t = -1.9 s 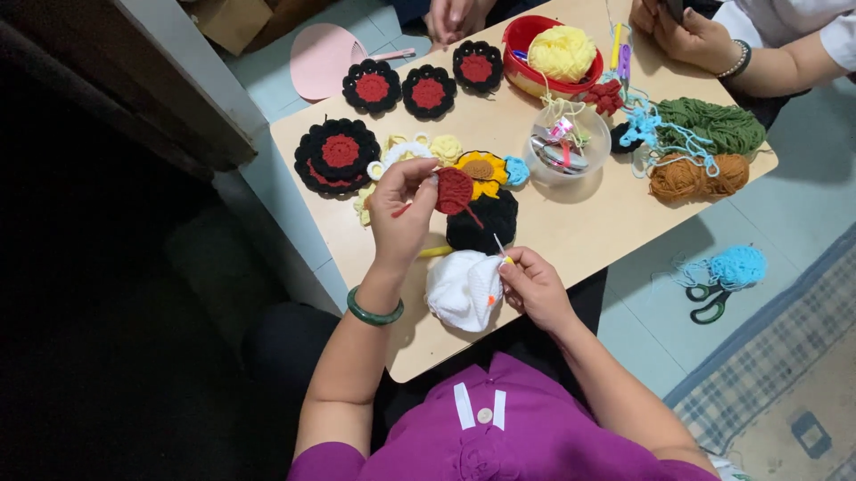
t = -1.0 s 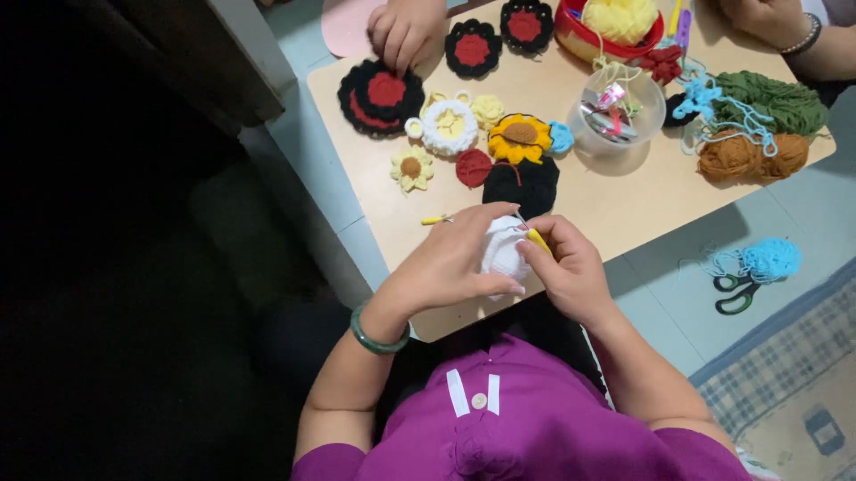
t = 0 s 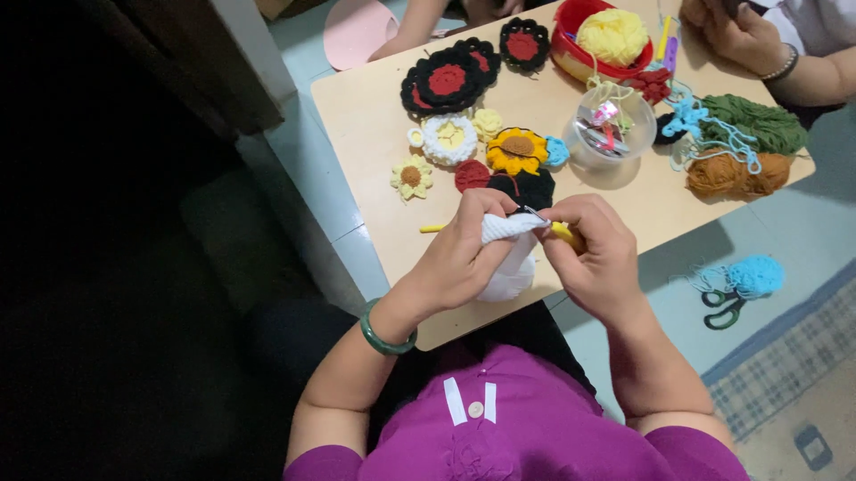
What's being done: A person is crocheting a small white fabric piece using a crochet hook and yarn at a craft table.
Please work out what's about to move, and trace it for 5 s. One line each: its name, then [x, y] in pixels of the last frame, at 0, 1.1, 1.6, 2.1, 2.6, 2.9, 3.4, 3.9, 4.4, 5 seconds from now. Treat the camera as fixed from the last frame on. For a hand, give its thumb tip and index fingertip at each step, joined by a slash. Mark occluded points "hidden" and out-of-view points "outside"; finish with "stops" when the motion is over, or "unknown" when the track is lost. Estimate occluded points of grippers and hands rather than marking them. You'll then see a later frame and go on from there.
white crocheted fabric piece: [508, 230] [533, 265] [609, 263] [516, 257] [509, 278] [510, 265] [509, 279] [504, 277] [516, 268] [522, 252]
yellow-handled crochet hook: [560, 231] [577, 235] [568, 238] [559, 242] [547, 242] [548, 245] [551, 246] hidden hidden [546, 251]
left hand: [506, 236]/[497, 218] [519, 233]/[544, 194] [531, 277]/[541, 256] [542, 257]/[540, 197] [531, 253]/[528, 189] [524, 243]/[531, 188] [522, 238]/[530, 185] [516, 239]/[533, 194] [520, 238]/[534, 191] [524, 225]/[528, 183]
right hand: [542, 223]/[541, 212] [573, 241]/[568, 219] [586, 238]/[573, 223] [558, 249]/[552, 215] [555, 249]/[536, 221] [558, 251]/[539, 232] [558, 253]/[540, 230] [586, 262]/[540, 243] [582, 265]/[536, 234] [552, 256]/[532, 216]

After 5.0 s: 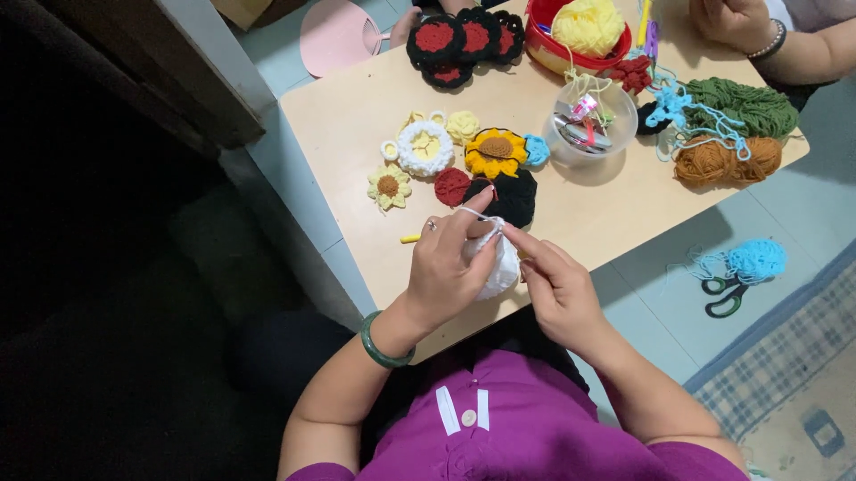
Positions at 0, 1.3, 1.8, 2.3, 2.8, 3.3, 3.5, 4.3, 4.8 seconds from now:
white crocheted fabric piece: [498, 262] [486, 285] [492, 262] [484, 269] [482, 270] [486, 282] [494, 281] [485, 287] [499, 276]
yellow-handled crochet hook: [522, 259] [532, 263] [525, 253] [530, 248] [533, 252] [540, 269] [537, 265] [535, 259] [531, 257]
left hand: [496, 235]/[493, 193] [495, 261]/[509, 205] [515, 260]/[512, 192] [496, 257]/[495, 182] [494, 259]/[500, 192] [507, 268]/[520, 215] [513, 266]/[519, 214] [487, 247]/[497, 205] [495, 249]/[510, 206]
right hand: [529, 264]/[504, 225] [541, 271]/[517, 237] [529, 259]/[521, 231] [533, 253]/[523, 241] [541, 258]/[529, 247] [548, 272]/[531, 243] [544, 271]/[521, 240] [541, 266]/[510, 237] [551, 269]/[516, 244]

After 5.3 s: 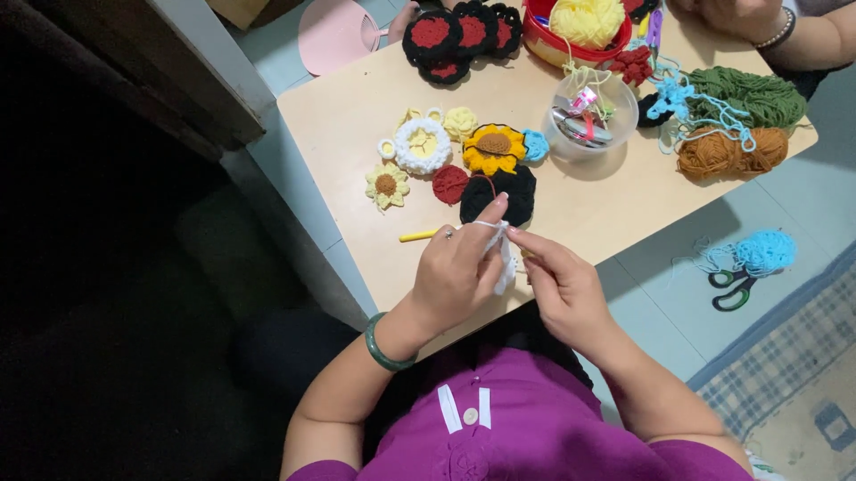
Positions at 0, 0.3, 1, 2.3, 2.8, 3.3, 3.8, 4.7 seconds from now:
white crocheted fabric piece: [504, 265] [494, 259] [484, 270] [480, 272] [475, 277] [492, 282] [478, 305] [498, 263]
yellow-handled crochet hook: [526, 253] [517, 246] hidden [533, 254] [544, 274] [535, 262] [531, 263] [525, 256]
left hand: [495, 241]/[507, 211] [502, 246]/[473, 181] [482, 248]/[495, 192] [493, 260]/[485, 174] [487, 268]/[504, 200] [507, 260]/[509, 197] [492, 262]/[501, 203] [498, 245]/[489, 196]
right hand: [528, 261]/[506, 230] [522, 250]/[512, 224] [543, 269]/[509, 243] [537, 260]/[531, 249] [553, 279]/[543, 266] [543, 267]/[524, 243] [550, 265]/[514, 251] [534, 260]/[507, 232]

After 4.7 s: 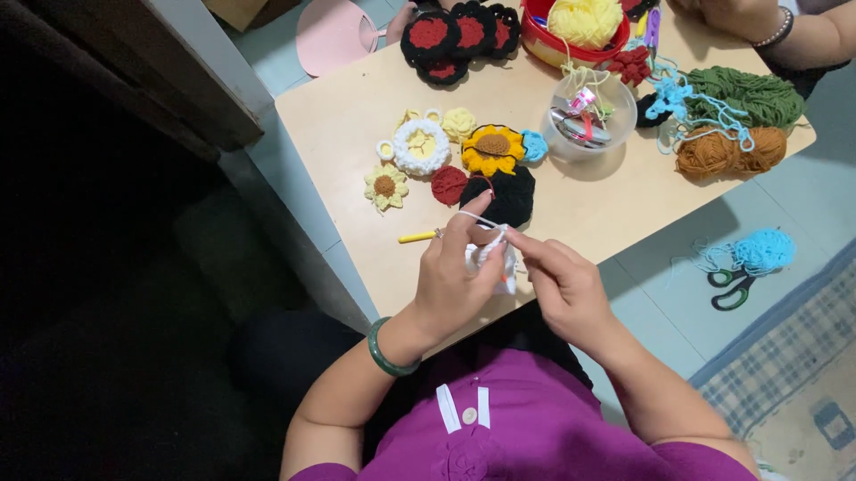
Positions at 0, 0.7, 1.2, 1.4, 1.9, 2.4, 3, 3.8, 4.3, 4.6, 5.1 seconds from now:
white crocheted fabric piece: [498, 263] [488, 269] [496, 265] [490, 261] [483, 271] [481, 282] [493, 300] [495, 279] [498, 270] [486, 285] [490, 276]
yellow-handled crochet hook: [524, 257] [526, 257] [527, 258] [526, 255] [531, 252] [544, 269] [538, 264] [529, 258] [523, 254] [527, 258] [534, 266]
left hand: [497, 245]/[488, 196] [494, 251]/[491, 176] [512, 257]/[521, 184] [513, 256]/[501, 181] [490, 259]/[494, 184] [500, 270]/[517, 212] [503, 262]/[509, 212] [499, 257]/[504, 217] [511, 253]/[481, 182] [500, 255]/[483, 181] [507, 263]/[516, 198]
right hand: [533, 260]/[507, 233] [554, 266]/[513, 241] [536, 264]/[517, 244] [529, 260]/[522, 235] [540, 258]/[525, 247] [552, 273]/[536, 248] [544, 266]/[525, 245] [558, 283]/[517, 254] [528, 261]/[522, 231] [540, 265]/[513, 243] [541, 273]/[518, 245]

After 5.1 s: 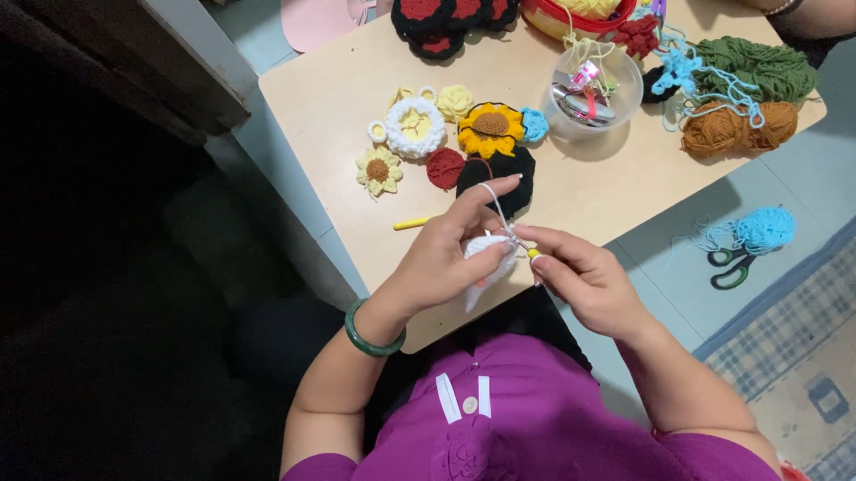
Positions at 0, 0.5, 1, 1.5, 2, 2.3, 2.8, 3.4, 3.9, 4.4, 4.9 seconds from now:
white crocheted fabric piece: [488, 265] [489, 258] [477, 260] [499, 272] [485, 284] [482, 285] [500, 272] [495, 261] [497, 252] [477, 267] [491, 261]
yellow-handled crochet hook: [534, 253] [526, 241] [535, 254] [541, 254] [545, 252] [540, 249] [532, 244] [522, 237] [522, 238] [528, 246] [533, 253]
left hand: [506, 251]/[515, 182] [505, 251]/[500, 172] [488, 252]/[501, 183] [514, 254]/[514, 192] [498, 245]/[501, 185] [496, 246]/[501, 194] [494, 234]/[498, 193] [501, 229]/[458, 158] [500, 232]/[461, 153] [483, 241]/[449, 146] [502, 248]/[502, 159]
right hand: [541, 260]/[518, 231] [531, 250]/[535, 227] [542, 256]/[531, 245] [548, 260]/[526, 230] [550, 258]/[526, 232] [571, 261]/[523, 241] [544, 253]/[511, 224] [529, 240]/[515, 204] [521, 242]/[510, 215] [532, 245]/[508, 227] [539, 257]/[516, 227]

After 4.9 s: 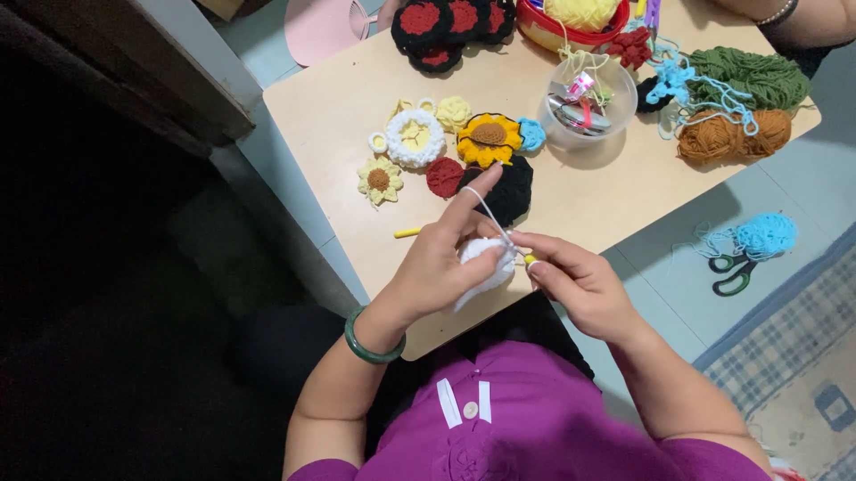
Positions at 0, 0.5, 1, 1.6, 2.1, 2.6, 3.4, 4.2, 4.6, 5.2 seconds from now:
yellow-handled crochet hook: [530, 259] [524, 245] [529, 246] [531, 253] [534, 260] [534, 249] hidden [512, 249] stops
left hand: [498, 254]/[497, 168] [500, 251]/[479, 161] [491, 255]/[478, 166] [482, 256]/[489, 184] [506, 264]/[513, 203] [493, 239]/[494, 181] [491, 237]/[491, 188] [486, 229]/[453, 185] [486, 226]/[444, 172] [488, 233]/[453, 193]
right hand: [536, 263]/[513, 233] [529, 253]/[528, 222] [537, 257]/[525, 243] [542, 258]/[525, 251] [542, 266]/[520, 236] [539, 255]/[520, 227] [556, 266]/[512, 236] [515, 249]/[494, 214] [524, 248]/[498, 222] [517, 256]/[499, 226]

